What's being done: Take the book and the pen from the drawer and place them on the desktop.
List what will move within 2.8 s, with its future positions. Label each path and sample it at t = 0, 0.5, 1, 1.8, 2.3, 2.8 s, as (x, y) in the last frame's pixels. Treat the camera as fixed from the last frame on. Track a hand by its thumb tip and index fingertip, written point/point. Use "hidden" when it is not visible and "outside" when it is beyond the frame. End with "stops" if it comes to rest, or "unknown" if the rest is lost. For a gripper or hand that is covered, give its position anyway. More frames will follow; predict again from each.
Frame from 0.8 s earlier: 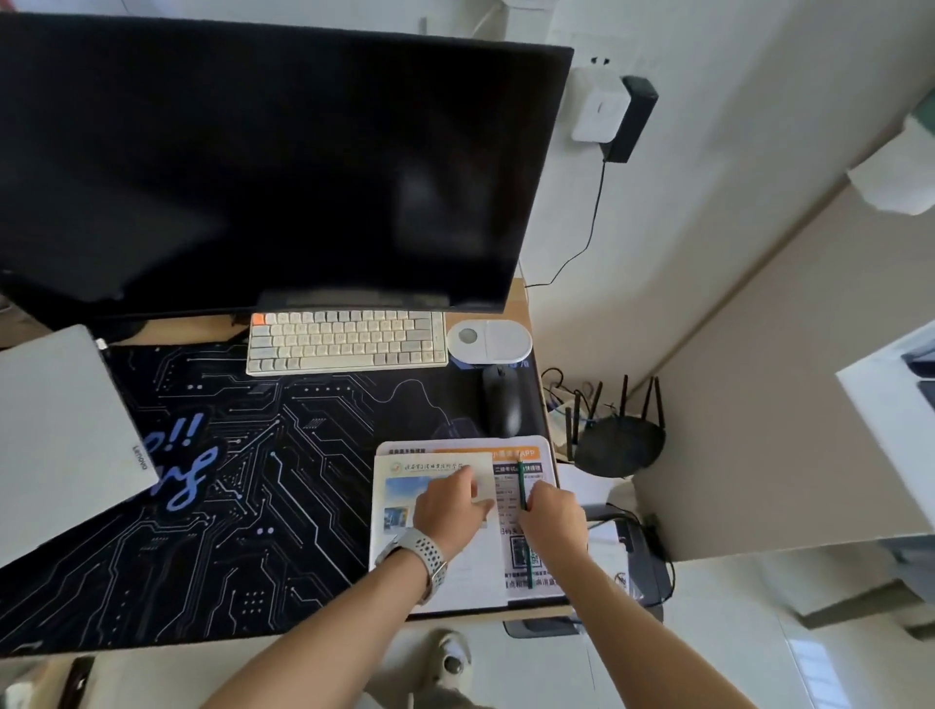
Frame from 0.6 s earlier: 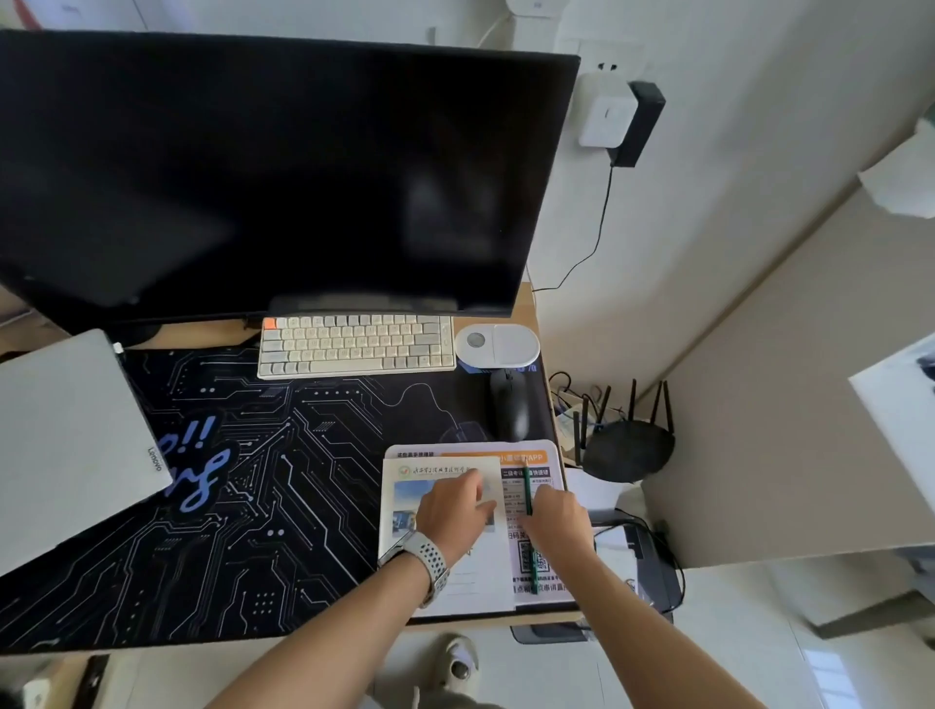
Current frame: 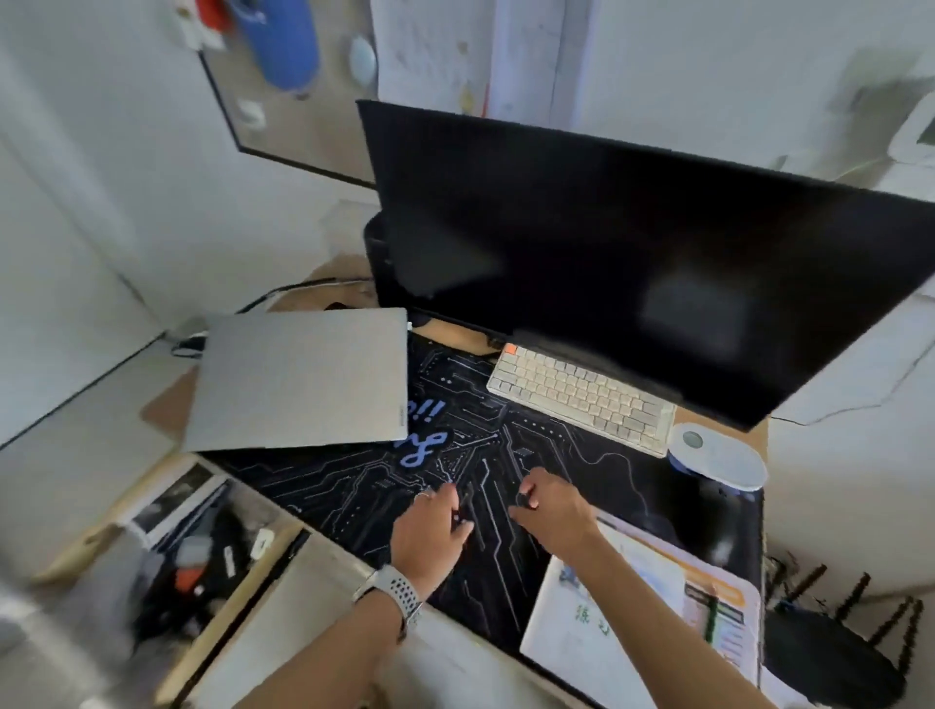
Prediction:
wooden drawer with white front: (168, 577) (168, 577) (168, 577) (172, 550) (203, 506) (206, 475)
left hand: (474, 514)/(457, 506) (173, 546)/(154, 551) (30, 696)/outside (84, 680)/(73, 645) (178, 579)/(168, 545) (227, 516)/(226, 480)
right hand: (508, 505)/(524, 489) (229, 540)/(241, 514) (46, 705)/(34, 688) (107, 685)/(113, 680) (205, 587)/(214, 588) (245, 523)/(267, 513)

